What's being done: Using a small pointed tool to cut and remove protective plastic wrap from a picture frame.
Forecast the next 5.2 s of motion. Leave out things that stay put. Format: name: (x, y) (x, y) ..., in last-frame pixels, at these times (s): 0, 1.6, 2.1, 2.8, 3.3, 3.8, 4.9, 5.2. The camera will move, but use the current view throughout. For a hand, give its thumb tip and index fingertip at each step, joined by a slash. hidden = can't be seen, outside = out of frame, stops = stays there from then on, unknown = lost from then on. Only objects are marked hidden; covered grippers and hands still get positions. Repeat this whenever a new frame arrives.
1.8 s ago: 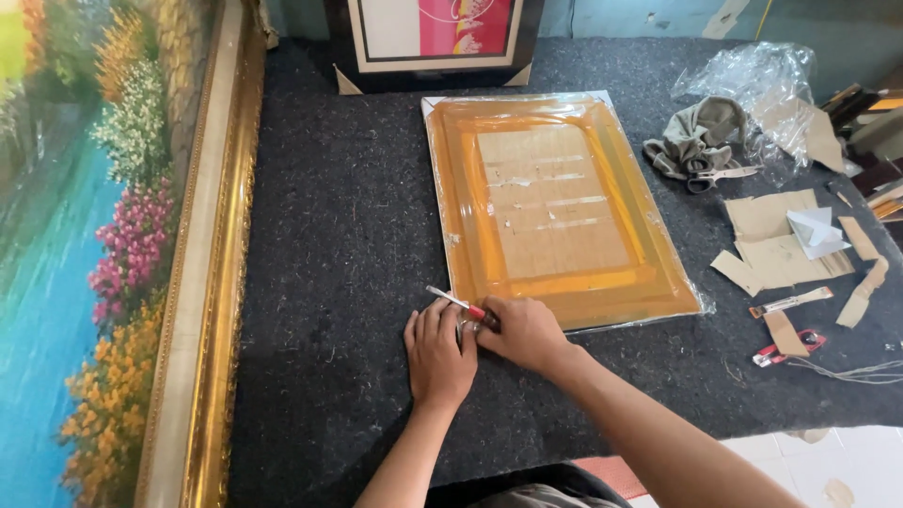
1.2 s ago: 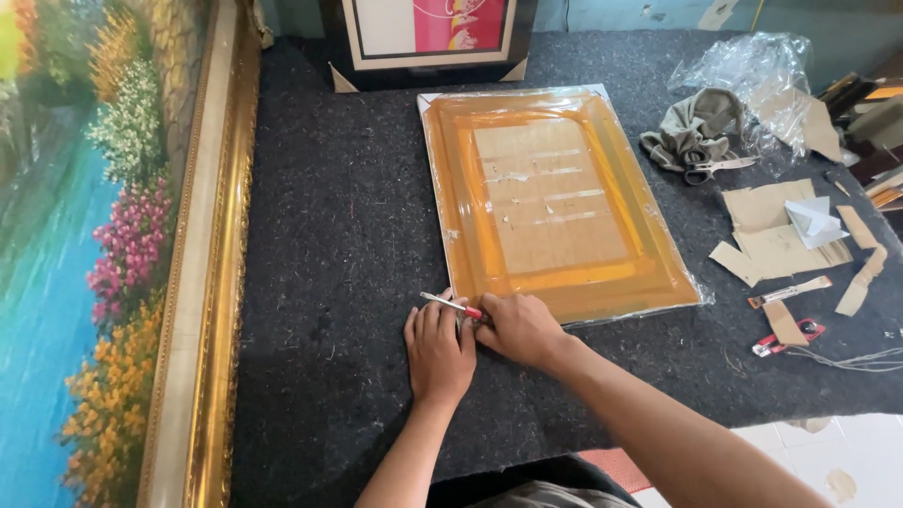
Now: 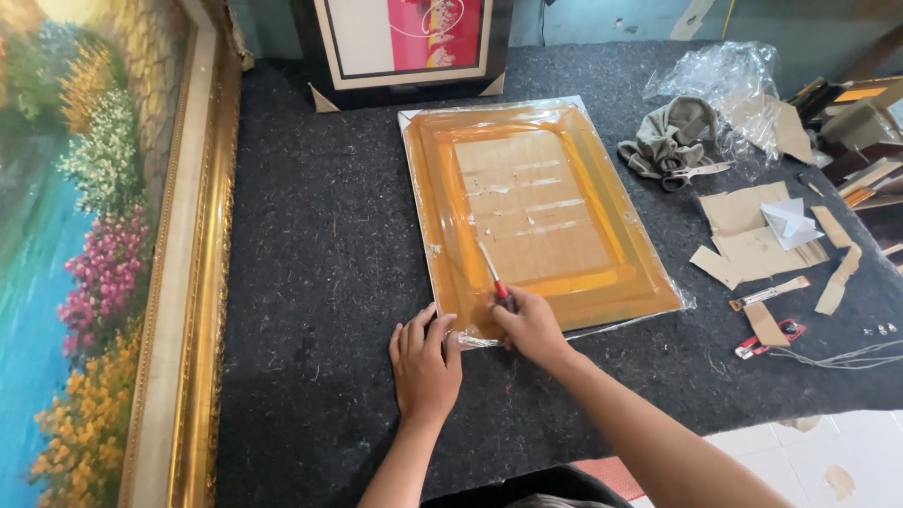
red-handled screwdriver: (498, 284) (799, 223) (794, 219) (693, 242) (513, 328) (524, 315) (519, 305) (520, 302)
right hand: (492, 306)/(490, 310) (787, 238)/(788, 234) (780, 231)/(782, 227) (690, 262)/(681, 256) (533, 340)/(515, 325) (537, 320)/(523, 308) (535, 305)/(522, 305) (534, 302)/(526, 299)

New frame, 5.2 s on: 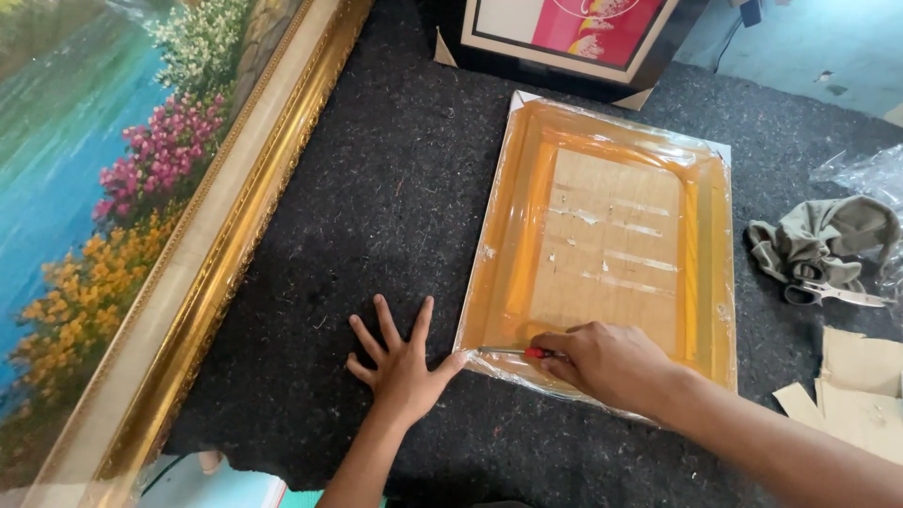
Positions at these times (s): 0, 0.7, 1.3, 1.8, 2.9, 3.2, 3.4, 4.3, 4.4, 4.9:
red-handled screwdriver: (529, 353) (524, 356) (519, 357) (523, 364) (465, 316) (468, 314) (526, 303) outside outside outside
left hand: (464, 355)/(429, 300) (463, 354)/(428, 302) (464, 356)/(428, 303) (466, 354)/(430, 296) (462, 362)/(454, 324) (465, 362)/(455, 327) (465, 363)/(457, 325) (457, 357)/(448, 323) (455, 354)/(446, 320) unknown
right hand: (543, 361)/(538, 352) (536, 365)/(532, 353) (536, 370)/(527, 346) (524, 376)/(526, 375) (473, 356)/(471, 318) (477, 340)/(475, 325) (509, 334)/(509, 325) (859, 428)/(872, 430) (899, 436)/outside outside

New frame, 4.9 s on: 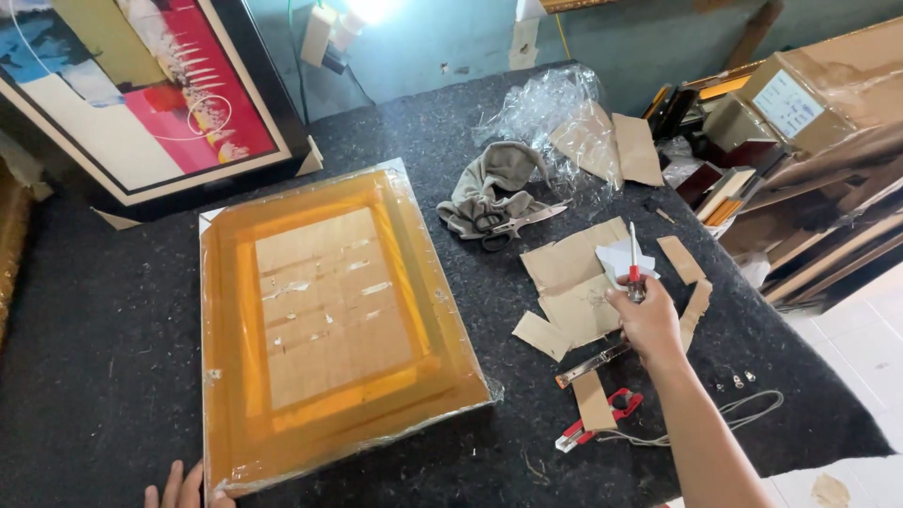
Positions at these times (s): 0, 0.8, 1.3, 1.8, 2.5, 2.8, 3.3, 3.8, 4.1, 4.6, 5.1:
red-handled screwdriver: (635, 270) (606, 268) (402, 359) (309, 408) (211, 507) (213, 489) (218, 504) (217, 501) (207, 496) outside (242, 505)
right hand: (610, 290)/(617, 285) (590, 287)/(591, 284) (395, 390)/(399, 378) (309, 437)/(315, 434) outside/(225, 499) outside/(229, 504) outside outside/(218, 505) outside outside outside/(238, 492)

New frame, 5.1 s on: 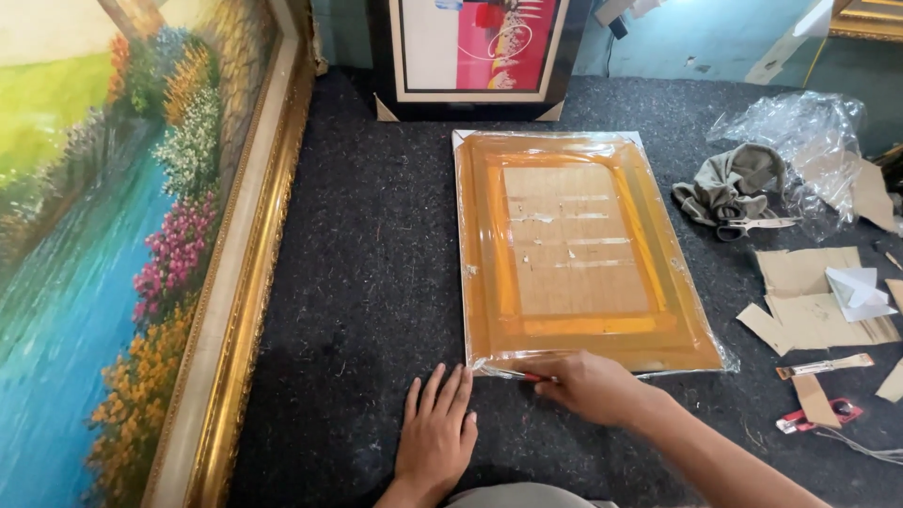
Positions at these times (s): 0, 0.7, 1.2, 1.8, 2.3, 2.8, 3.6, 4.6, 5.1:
red-handled screwdriver: (526, 375) (520, 385) (510, 396) (508, 396) (535, 333) (545, 325) stops
left hand: (473, 414)/(471, 369) (473, 417)/(469, 369) (474, 416)/(470, 368) (475, 416)/(471, 367) (475, 414)/(470, 368) (478, 360)/(473, 364) (479, 368)/(468, 357) (488, 370)/(474, 353) (439, 356)/(442, 366)
right hand: (539, 389)/(517, 364) (536, 405)/(518, 381) (518, 405)/(500, 376) (513, 406)/(499, 371) (527, 352)/(525, 344) (531, 343)/(528, 346) stops

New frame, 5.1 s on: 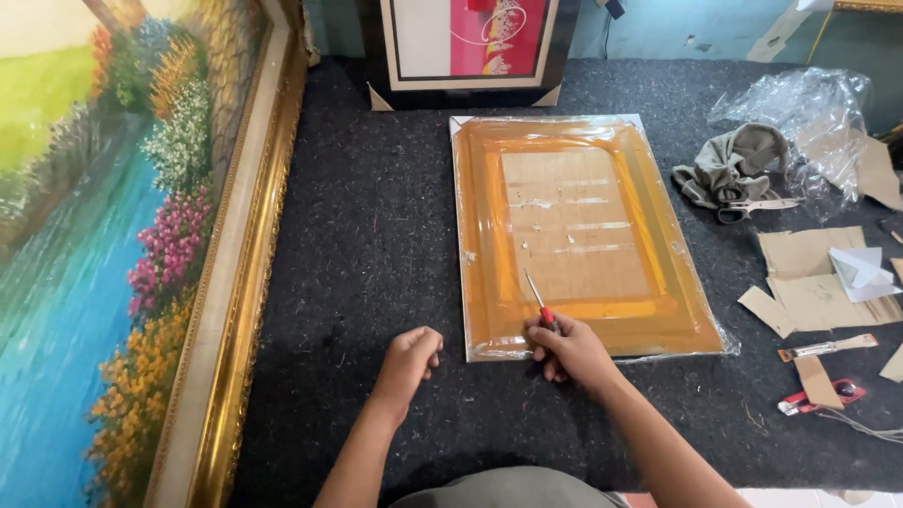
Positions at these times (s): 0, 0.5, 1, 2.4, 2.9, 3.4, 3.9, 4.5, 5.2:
red-handled screwdriver: (545, 312) (506, 322) (465, 381) outside outside (763, 273) (574, 319) (530, 360) (518, 376)
left hand: (438, 345)/(441, 354) (445, 380)/(443, 385) (440, 409)/(471, 400) (624, 338)/(637, 348) (529, 362)/(542, 366) (559, 346)/(556, 346) (490, 365)/(491, 365) (480, 367)/(475, 378) (477, 366)/(473, 381)
right hand: (533, 330)/(529, 329) (481, 358)/(488, 347) (450, 424)/(451, 402) (871, 290)/(877, 287) (881, 274)/(876, 274) (752, 288)/(739, 285) (578, 342)/(569, 333) (543, 375)/(525, 361) (526, 387)/(516, 386)

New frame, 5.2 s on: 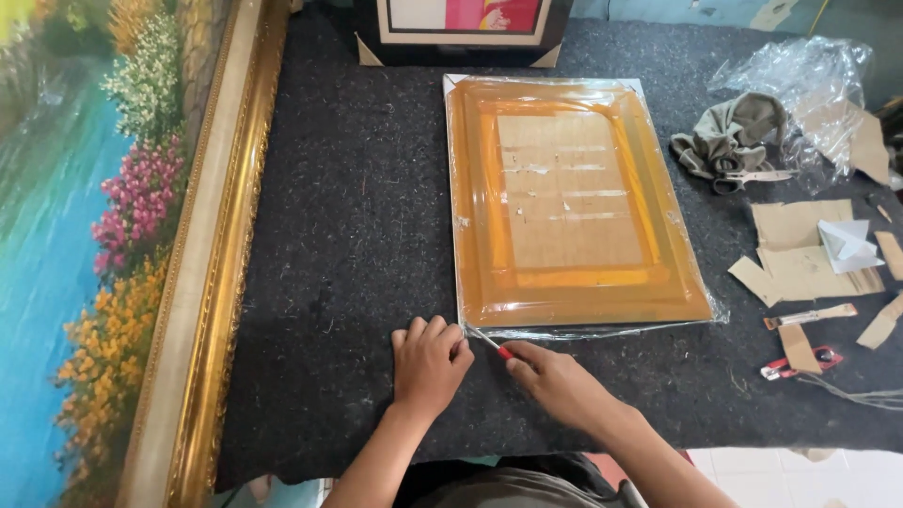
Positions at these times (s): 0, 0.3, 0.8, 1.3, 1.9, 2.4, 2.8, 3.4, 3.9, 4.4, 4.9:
red-handled screwdriver: (502, 350) (494, 355) (495, 349) (541, 308) (551, 314) (559, 309) (558, 307) (558, 305) (557, 309) (562, 323) (568, 307)
left hand: (460, 339)/(456, 355) (459, 340)/(454, 354) (462, 341)/(456, 357) (459, 337)/(455, 346) (458, 320)/(455, 324) (459, 318)/(454, 322) (462, 325)/(454, 329) (443, 315)/(439, 319) (455, 320)/(441, 313) (462, 325)/(458, 321) (543, 333)/(542, 334)
right hand: (510, 360)/(499, 359) (500, 368)/(493, 361) (500, 367)/(493, 349) (540, 333)/(540, 320) (547, 336)/(545, 323) (553, 330)/(548, 327) (552, 329)/(546, 327) (549, 327)/(546, 326) (548, 328)/(545, 323) (539, 346)/(539, 340) (554, 333)/(551, 329)

